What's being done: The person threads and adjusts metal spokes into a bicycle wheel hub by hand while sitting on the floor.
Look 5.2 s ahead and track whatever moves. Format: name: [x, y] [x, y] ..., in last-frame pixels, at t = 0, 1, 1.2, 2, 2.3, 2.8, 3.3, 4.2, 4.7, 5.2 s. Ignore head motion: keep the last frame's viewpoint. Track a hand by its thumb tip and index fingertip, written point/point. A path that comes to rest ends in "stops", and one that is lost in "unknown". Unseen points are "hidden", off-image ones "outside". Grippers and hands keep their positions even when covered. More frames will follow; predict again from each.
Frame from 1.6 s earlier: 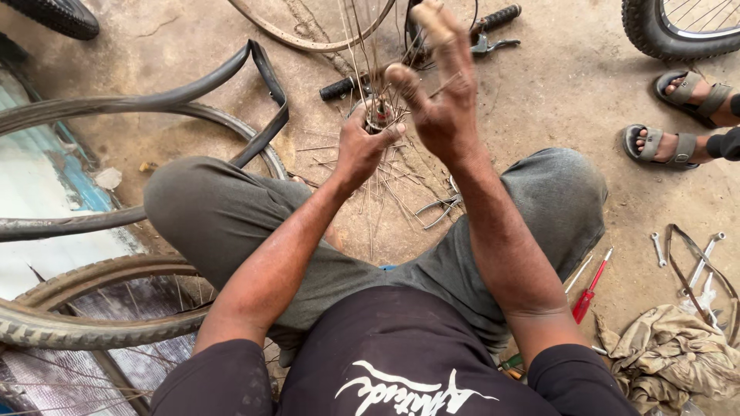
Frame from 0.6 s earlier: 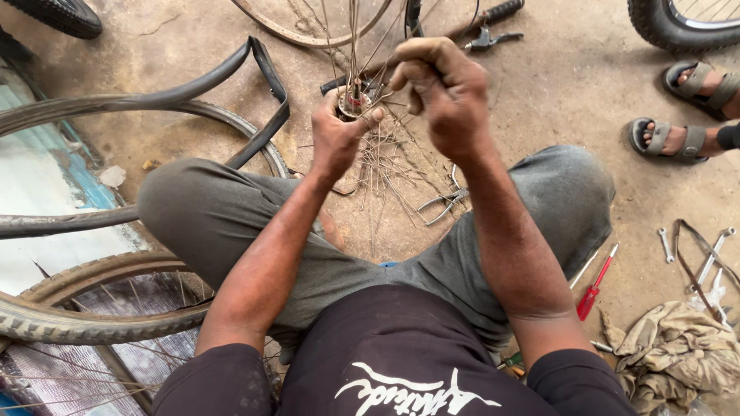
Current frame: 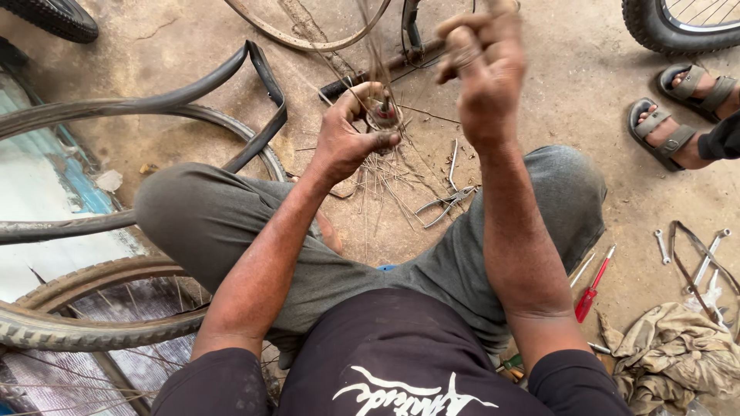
metal bicycle wheel hub: [383, 116] [346, 33] [353, 51] [372, 86] [371, 81] [313, 60] [388, 99] [393, 110] [400, 130] [412, 111]
thin metal spoke: hidden hidden hidden hidden hidden hidden outside [497, 27] [521, 22] [534, 5]
left hand: [400, 137]/[381, 95] [367, 44]/[347, 29] [374, 51]/[347, 30] [382, 73]/[379, 55] [387, 90]/[373, 53] [334, 52]/[317, 24] [403, 100]/[390, 72] [418, 128]/[409, 91] [420, 135]/[415, 90] [425, 123]/[413, 103]
right hand: [465, 28]/outside [409, 101]/[420, 91] [404, 104]/[411, 84] [387, 130]/[392, 130] [395, 128]/[402, 142] [396, 126]/[396, 108] [426, 90]/[416, 74] [440, 75]/[433, 67] [466, 64]/[458, 60] [474, 48]/[467, 39]

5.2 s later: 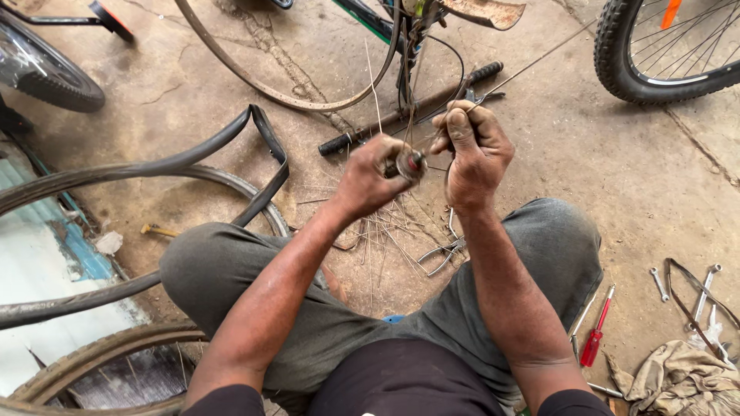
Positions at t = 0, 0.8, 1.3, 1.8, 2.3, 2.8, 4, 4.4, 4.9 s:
metal bicycle wheel hub: [408, 164] [384, 139] [357, 133] [340, 123] [340, 118] [350, 121] [363, 150] [358, 153] [345, 143]
left hand: [421, 174]/[408, 157] [391, 158]/[389, 120] [346, 112]/[356, 108] [351, 110]/[341, 95] [350, 113]/[343, 92] [373, 128]/[347, 91] [374, 159]/[378, 143] [362, 142]/[368, 134] [358, 131]/[360, 122]
right hand: [461, 115]/[454, 107] [407, 134]/[398, 119] [379, 153]/[377, 132] [374, 169]/[369, 177] [373, 185]/[369, 180] [375, 185]/[380, 188] [417, 118]/[410, 110] [390, 139]/[391, 129] [371, 153]/[378, 148]

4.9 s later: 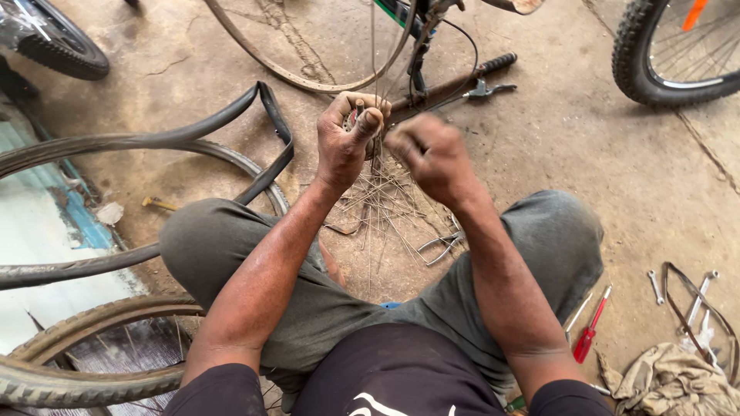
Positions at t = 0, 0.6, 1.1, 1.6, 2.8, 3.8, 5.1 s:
metal bicycle wheel hub: [362, 128] [334, 115] [327, 115] [336, 121] [346, 128] [364, 150] [346, 134]
left hand: [377, 116]/[377, 108] [327, 94]/[342, 95] [275, 86]/[322, 83] [280, 81]/[333, 91] [294, 89]/[347, 97] [389, 134]/[376, 158] [310, 90]/[346, 103]
right hand: [387, 141]/[394, 136] [370, 192]/[371, 197] [403, 154]/[398, 144] [377, 155]/[375, 159] [377, 155]/[372, 151] [420, 119]/[414, 115] [368, 176]/[370, 179]

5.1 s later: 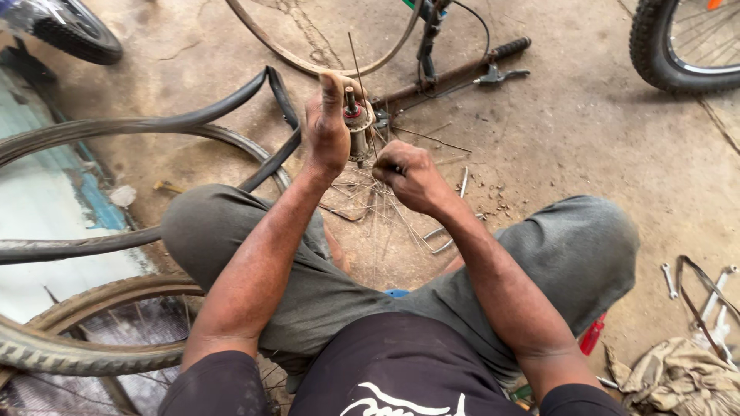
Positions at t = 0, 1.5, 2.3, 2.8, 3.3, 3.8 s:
metal bicycle wheel hub: [356, 125] [383, 143] [373, 137] [381, 137] [393, 138] [378, 126]
left hand: [321, 78]/[357, 92] [386, 146]/[386, 132] [382, 139]/[376, 128] [385, 134]/[382, 123] [384, 142]/[391, 131] [382, 124]/[380, 120]
right hand: [378, 168]/[379, 171] [408, 149]/[404, 130] [437, 151]/[430, 154] [426, 136]/[427, 128] [421, 134]/[427, 142] [453, 127]/[462, 136]

